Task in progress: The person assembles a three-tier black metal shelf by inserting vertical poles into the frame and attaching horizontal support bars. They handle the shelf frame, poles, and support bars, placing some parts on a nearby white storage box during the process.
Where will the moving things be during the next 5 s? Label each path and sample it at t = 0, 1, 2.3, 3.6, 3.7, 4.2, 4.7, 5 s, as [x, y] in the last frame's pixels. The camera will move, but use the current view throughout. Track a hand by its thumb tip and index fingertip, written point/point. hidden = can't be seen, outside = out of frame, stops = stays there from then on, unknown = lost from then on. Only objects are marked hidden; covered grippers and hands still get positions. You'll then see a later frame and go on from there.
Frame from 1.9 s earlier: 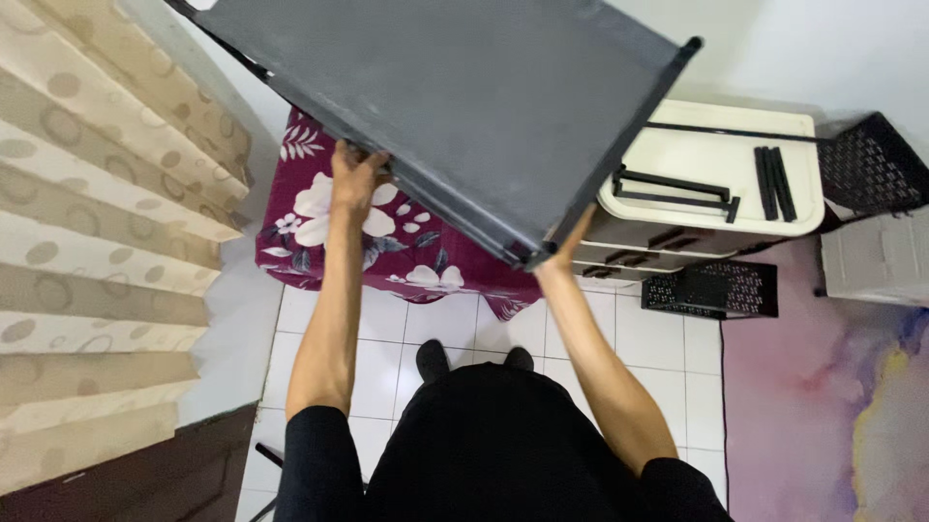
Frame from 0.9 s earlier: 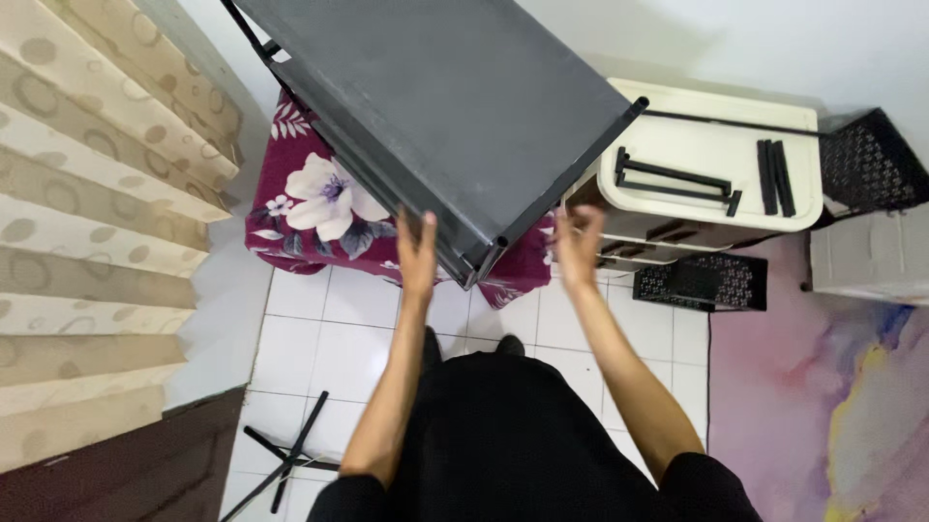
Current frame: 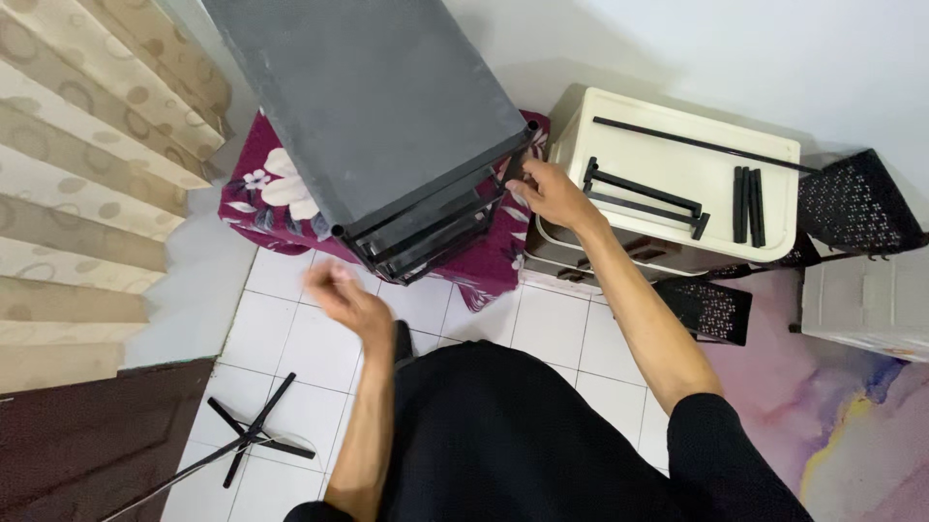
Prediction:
black shelf frame with gray fabric tiers: [414, 225] [409, 166] [428, 242] [428, 239] [426, 238] [426, 239] [372, 215] [345, 170]
gray fabric shelf tier with black poles: [370, 80] [362, 49] [376, 79] [382, 75] [385, 74] [387, 74] [395, 68] [395, 71]
left hand: [337, 266]/[336, 261] [517, 196]/[509, 188] [337, 190]/[349, 185] [333, 175]/[346, 180] [336, 174]/[347, 181] [336, 172]/[344, 181] [320, 141]/[331, 140] [303, 103]/[308, 106]
right hand: [507, 185]/[525, 182] [535, 137]/[532, 135] [514, 173]/[513, 162] [514, 173]/[514, 162] [517, 175]/[520, 159] [516, 172]/[520, 157] [454, 227]/[482, 214] [442, 227]/[483, 205]

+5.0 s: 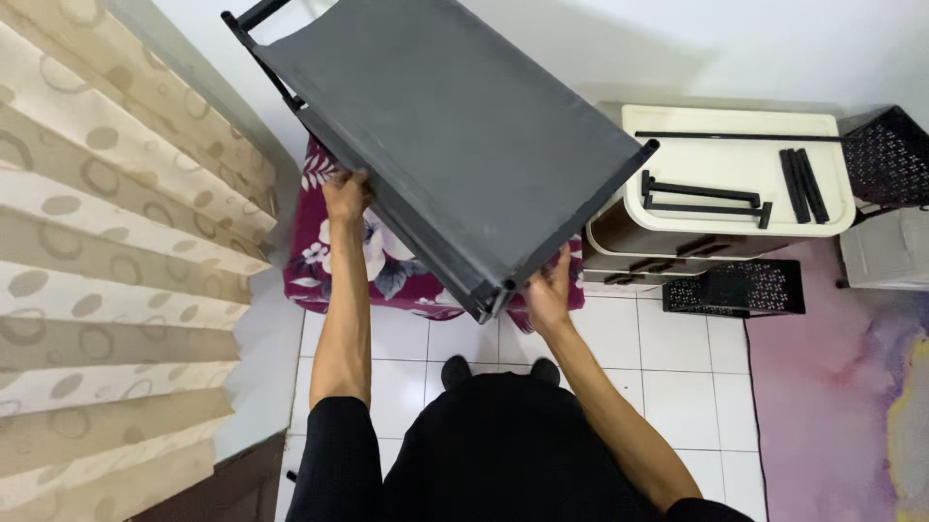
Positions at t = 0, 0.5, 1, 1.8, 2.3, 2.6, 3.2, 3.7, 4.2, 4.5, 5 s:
black shelf frame with gray fabric tiers: [414, 225] [443, 188] [464, 196] [466, 193] [471, 187] [466, 187] [452, 193] [406, 213] [399, 213] [396, 215] [373, 215]
gray fabric shelf tier with black poles: [450, 123] [472, 73] [487, 69] [482, 66] [477, 59] [490, 53] [501, 68] [527, 98] [513, 110] [517, 106] [483, 94]
left hand: [363, 170]/[366, 171] [393, 191]/[393, 193] [430, 214]/[427, 217] [431, 214]/[440, 221] [434, 216]/[444, 220] [371, 262]/[371, 271] [343, 219]/[342, 208] [379, 257]/[379, 252] [383, 264]/[385, 267] [357, 249]/[364, 246] [306, 172]/[302, 154]
right hand: [526, 263]/[559, 234] [608, 161]/[608, 156] [611, 135]/[614, 129] [603, 95]/[599, 105] [626, 67]/[600, 87] [667, 151]/[665, 150] [468, 201]/[519, 197] [513, 211]/[549, 194] [513, 242]/[525, 232] [443, 250]/[444, 246] [287, 167]/[286, 145]

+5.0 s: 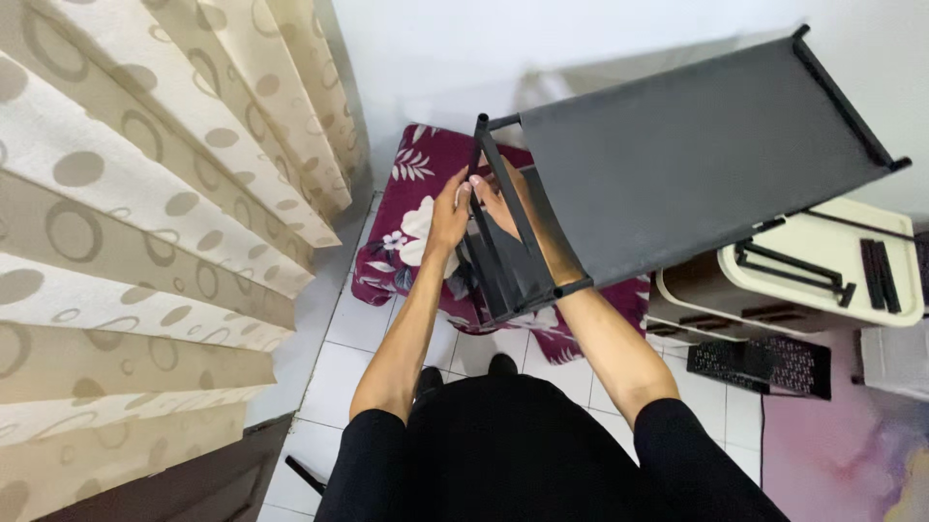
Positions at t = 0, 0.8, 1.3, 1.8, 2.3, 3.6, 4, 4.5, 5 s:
black shelf frame with gray fabric tiers: [530, 239] [585, 280] [616, 317] [623, 314] [622, 324] [542, 273] [559, 276] stops
gray fabric shelf tier with black poles: [690, 160] [745, 187] [776, 168] [776, 175] [727, 209] [622, 175] [613, 170] [649, 144] [671, 163]
left hand: [467, 181]/[464, 163] [509, 226]/[508, 219] [548, 239]/[546, 232] [547, 240]/[543, 228] [530, 240]/[529, 229] [446, 144]/[450, 145] [435, 154]/[436, 152] [408, 174]/[398, 158] [443, 239]/[439, 227]
right hand: [473, 177]/[475, 156] [668, 314]/[692, 304] [563, 226]/[562, 225] [567, 227]/[574, 225] [589, 219]/[565, 193] [634, 263]/[643, 264] [687, 225]/[666, 223] [675, 194]/[691, 172] [692, 225]/[715, 204]

